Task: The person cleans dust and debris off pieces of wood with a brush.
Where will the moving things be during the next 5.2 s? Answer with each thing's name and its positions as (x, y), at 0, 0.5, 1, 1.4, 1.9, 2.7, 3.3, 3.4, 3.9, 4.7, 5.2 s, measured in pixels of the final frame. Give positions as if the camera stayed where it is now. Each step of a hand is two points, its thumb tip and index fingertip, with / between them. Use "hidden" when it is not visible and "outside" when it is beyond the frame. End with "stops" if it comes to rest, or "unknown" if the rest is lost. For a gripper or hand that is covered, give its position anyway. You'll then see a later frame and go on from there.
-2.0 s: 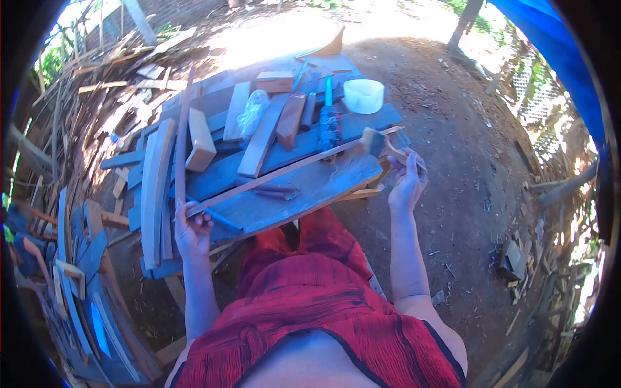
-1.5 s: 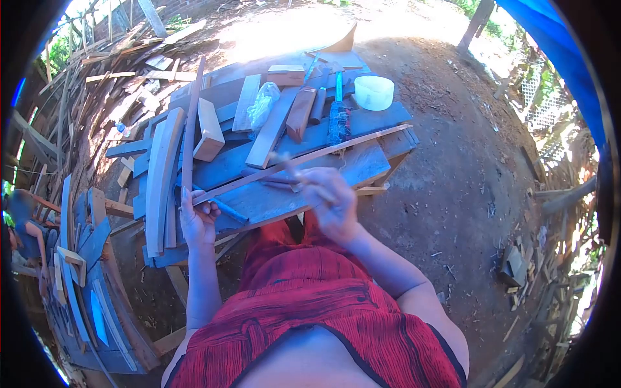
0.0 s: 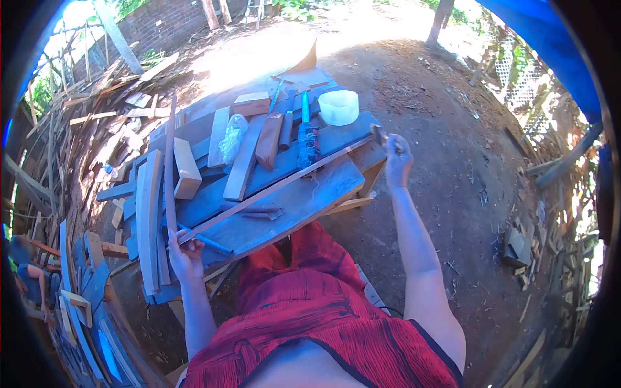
flat paintbrush with wooden handle: (385, 140) (322, 176) (261, 215) (322, 176) (365, 153) (345, 191) (294, 186) (295, 185) (294, 191) stops
long thin wooden slat: (279, 184) (283, 184) (286, 188) (281, 194) (278, 193) (247, 193) (176, 156) (180, 159) (190, 151) (202, 150) (203, 150)
left hand: (169, 232)/(185, 232) (171, 236)/(186, 234) (175, 240)/(186, 236) (178, 241)/(184, 235) (179, 239)/(186, 235) (147, 243)/(159, 233) (139, 226)/(145, 216) (144, 224)/(150, 214) (161, 202)/(166, 196) (190, 201)/(199, 200) (186, 208)/(196, 208)
right hand: (392, 139)/(392, 136) (328, 183)/(330, 175) (279, 209)/(271, 205) (346, 161)/(343, 162) (364, 156)/(365, 151) (387, 167)/(370, 173) (333, 162)/(319, 167) (331, 161)/(317, 168) (326, 162)/(314, 170) stops

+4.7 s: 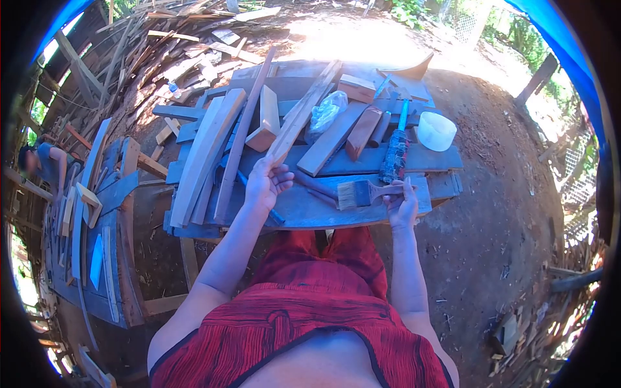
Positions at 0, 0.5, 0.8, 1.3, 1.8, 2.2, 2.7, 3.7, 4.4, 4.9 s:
flat paintbrush with wooden handle: (369, 193) (369, 193) (368, 193) (368, 195) (368, 195) (436, 194) (415, 191) (402, 193) (356, 219) (376, 200)
short wide wooden plank: (332, 138) (332, 138) (332, 138) (336, 134) (319, 129) (346, 177) (354, 195) stops
left hand: (265, 155)/(274, 158) (258, 160)/(267, 165) (322, 181)/(322, 179) (323, 168)/(307, 152) (285, 137)/(303, 145) (294, 173)/(322, 186) (313, 188)/(334, 199) (309, 183)/(326, 195) stops
right hand: (410, 180)/(397, 182) (411, 180)/(397, 182) (411, 180)/(397, 181) (408, 180)/(397, 182) (408, 181)/(399, 184) (478, 200)/(465, 197) (419, 195)/(423, 191) (432, 200)/(428, 196) (364, 235)/(369, 226) (406, 205)/(401, 200)

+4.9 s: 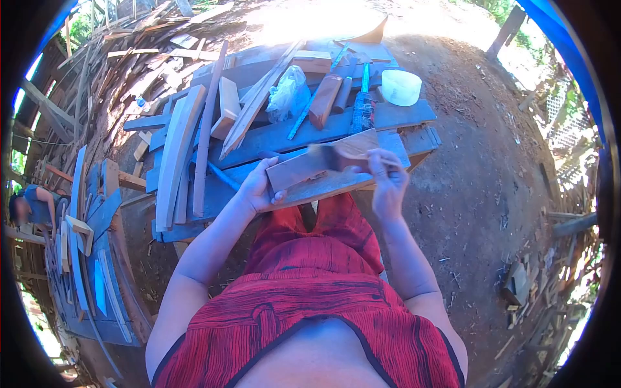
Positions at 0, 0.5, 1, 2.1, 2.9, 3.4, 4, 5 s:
flat paintbrush with wooden handle: (341, 159) (407, 145) (304, 193) (391, 163) (325, 181) (417, 149) (299, 186) (388, 161)
short wide wooden plank: (322, 160) (330, 165) (330, 167) (329, 168) (328, 178) stops
left hand: (273, 157)/(293, 167) (282, 163)/(293, 165) (280, 169)/(289, 168) (279, 172)/(285, 166) (290, 207)/(281, 150) (292, 204)/(282, 148) (288, 204)/(271, 145) (287, 201)/(289, 172)
right hand: (373, 158)/(368, 154) (427, 149)/(425, 143) (317, 203)/(320, 192) (407, 167)/(408, 162) (351, 166)/(349, 165) (428, 143)/(427, 144) (314, 192)/(316, 184) (404, 159)/(405, 158)

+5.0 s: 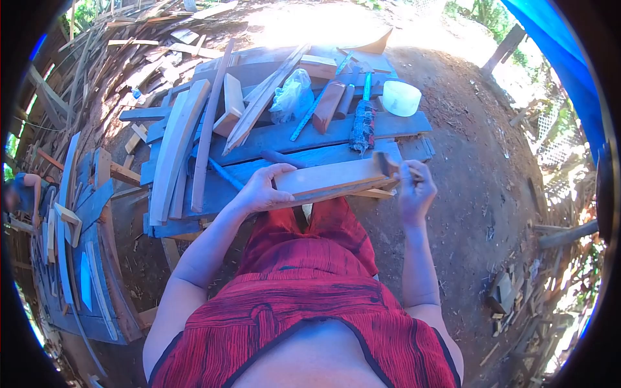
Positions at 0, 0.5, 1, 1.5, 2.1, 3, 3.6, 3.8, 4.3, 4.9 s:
flat paintbrush with wooden handle: (391, 167) (324, 180) (401, 161) (366, 169) (338, 161) (341, 161) (369, 160) (403, 162) (367, 165) (335, 162)
left hand: (291, 200)/(293, 172) (287, 194)/(288, 167) (284, 176)/(282, 176) (290, 179)/(288, 173) (289, 183)/(288, 174) stops
right hand: (406, 166)/(407, 165) (354, 175)/(353, 171) (421, 157)/(419, 157) (384, 169)/(386, 164) (366, 154)/(364, 150) (359, 156)/(360, 154) (402, 149)/(399, 148) (431, 154)/(428, 153) (380, 162)/(380, 158) (370, 150)/(367, 148)

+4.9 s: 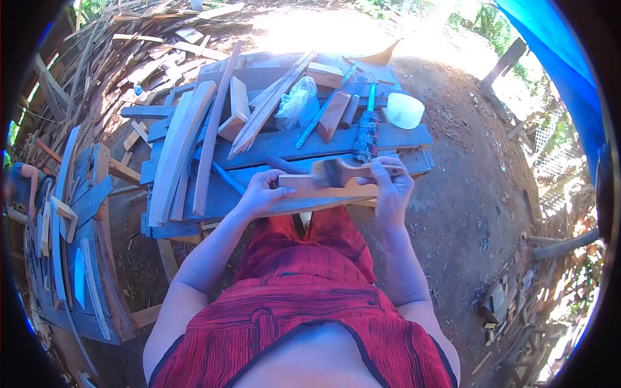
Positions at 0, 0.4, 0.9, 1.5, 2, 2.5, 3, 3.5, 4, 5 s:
flat paintbrush with wooden handle: (343, 173) (406, 172) (408, 166) (341, 174) (361, 174) (399, 172) (310, 189) (387, 181) (360, 188) (404, 185)
left hand: (292, 192)/(291, 183) (292, 191)/(291, 183) (293, 193)/(292, 184) (294, 190)/(292, 182) (292, 193)/(292, 183) (292, 184)/(289, 182) (276, 166)/(282, 179) (281, 171)/(286, 178) stops
right hand: (377, 163)/(374, 161) (426, 166)/(424, 164) (419, 169)/(420, 168) (360, 172)/(361, 169) (392, 166)/(390, 164) (415, 170)/(415, 169) (335, 186)/(334, 181) (412, 178)/(411, 175) (373, 186)/(374, 181) (419, 183)/(418, 182)

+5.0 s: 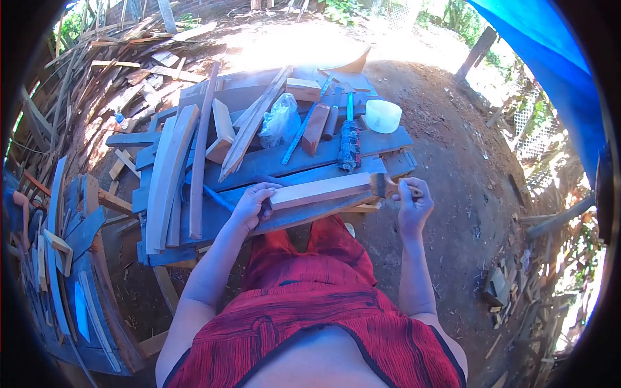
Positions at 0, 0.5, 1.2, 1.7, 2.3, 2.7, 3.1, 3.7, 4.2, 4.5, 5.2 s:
flat paintbrush with wooden handle: (390, 187) (362, 182) (351, 183) (357, 185) (302, 197) (403, 178) (331, 185) (368, 167) (319, 188) (322, 184) (348, 176)
short wide wooden plank: (323, 191) (313, 190) (310, 190) (316, 190) (324, 186) (322, 187) (319, 190) stops
right hand: (404, 183)/(403, 182) (367, 178)/(367, 180) (354, 179)/(356, 178) (356, 184)/(359, 182) (320, 194)/(316, 189) (414, 175)/(412, 173) (337, 186)/(337, 180) (377, 165)/(376, 164) (334, 188)/(332, 185) (341, 172)/(339, 172) (349, 167)/(351, 167)

